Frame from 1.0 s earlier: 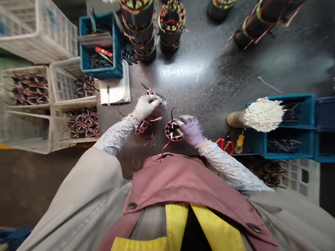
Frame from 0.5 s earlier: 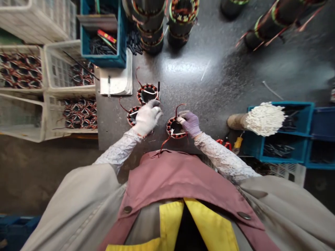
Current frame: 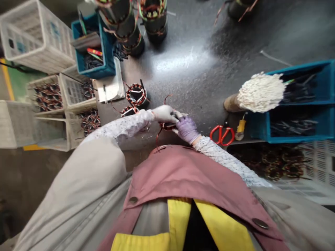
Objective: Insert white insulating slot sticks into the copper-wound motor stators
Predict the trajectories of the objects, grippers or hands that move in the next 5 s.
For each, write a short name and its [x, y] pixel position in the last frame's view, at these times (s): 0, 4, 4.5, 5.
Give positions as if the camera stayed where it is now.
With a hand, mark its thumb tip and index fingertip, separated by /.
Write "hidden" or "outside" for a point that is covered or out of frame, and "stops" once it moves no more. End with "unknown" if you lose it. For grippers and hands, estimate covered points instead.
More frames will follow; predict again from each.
copper-wound motor stator: [169, 123] [158, 115] [151, 114] [147, 116]
copper-wound motor stator: [246, 3] hidden hidden [192, 102]
copper-wound motor stator: [237, 10] hidden hidden [192, 112]

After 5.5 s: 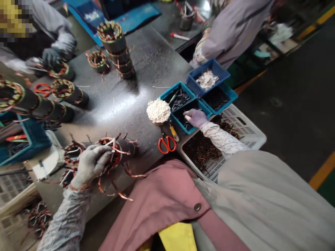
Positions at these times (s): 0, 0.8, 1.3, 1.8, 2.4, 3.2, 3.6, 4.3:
short black insulating sleeve: hidden hidden [143, 143] [121, 149] [120, 149] [119, 148] [122, 145] [122, 145]
left hand: [108, 153]/[110, 153] [113, 154]/[117, 150] [115, 153]/[120, 148] [117, 152]/[122, 147] [117, 153]/[122, 147] [113, 154]/[118, 150] [109, 155]/[112, 151] [113, 153]/[116, 150]

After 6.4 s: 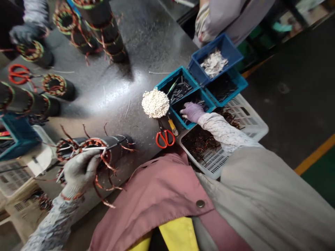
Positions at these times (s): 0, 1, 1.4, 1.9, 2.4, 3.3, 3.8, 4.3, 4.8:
copper-wound motor stator: [95, 155] [97, 154] [96, 154] [96, 155] [99, 153] [103, 151] [101, 151] [102, 153] [100, 151]
right hand: [184, 115]/[182, 113] [136, 146]/[135, 142] [136, 145]/[136, 142] [133, 144]/[135, 144] [134, 145]/[131, 147] [83, 151]/[92, 146] [88, 144]/[84, 138] [112, 158]/[100, 143] [111, 162]/[100, 147]

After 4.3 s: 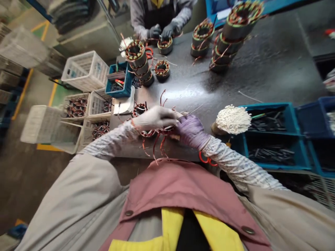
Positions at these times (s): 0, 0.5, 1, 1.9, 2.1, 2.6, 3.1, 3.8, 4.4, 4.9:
copper-wound motor stator: [169, 125] [168, 123] [167, 123] [166, 126] [170, 123] [156, 108] [158, 103] [161, 108] stops
short black insulating sleeve: hidden hidden hidden hidden hidden hidden [164, 92] [168, 100] stops
left hand: [171, 129]/[173, 128] [158, 126]/[165, 122] [158, 126]/[164, 120] [173, 129]/[167, 131] [167, 133]/[167, 131] [157, 105]/[157, 109] [166, 110]/[167, 110] [173, 129]/[170, 129] [166, 132]/[165, 131] [169, 136]/[165, 138]
right hand: [171, 134]/[170, 119] [169, 136]/[169, 121] [168, 136]/[168, 122] [171, 134]/[172, 123] [181, 115]/[176, 109] [183, 116]/[183, 114] [170, 121]/[168, 121] [173, 137]/[174, 128] [171, 136]/[172, 127] [170, 136]/[171, 127]

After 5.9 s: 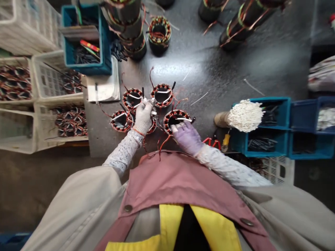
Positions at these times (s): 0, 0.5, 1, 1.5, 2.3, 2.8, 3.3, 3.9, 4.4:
copper-wound motor stator: [177, 123] [199, 99] [193, 96] stops
copper-wound motor stator: hidden [174, 124] [173, 124] [172, 124] [174, 127] stops
short black insulating sleeve: [193, 120] [201, 105] [209, 90] stops
left hand: [150, 100]/[154, 104] [169, 130]/[178, 127] unknown
right hand: [173, 137]/[172, 131] [188, 108]/[196, 107] [186, 120]/[183, 115] [175, 135]/[171, 130] [175, 126]/[175, 126] [176, 135]/[182, 126] unknown

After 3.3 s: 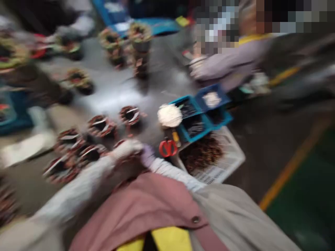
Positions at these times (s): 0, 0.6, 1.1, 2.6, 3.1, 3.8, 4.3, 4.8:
green and black pen: [179, 108] [179, 108] [179, 108] [179, 108] [179, 108] [173, 122] [166, 139] [137, 104]

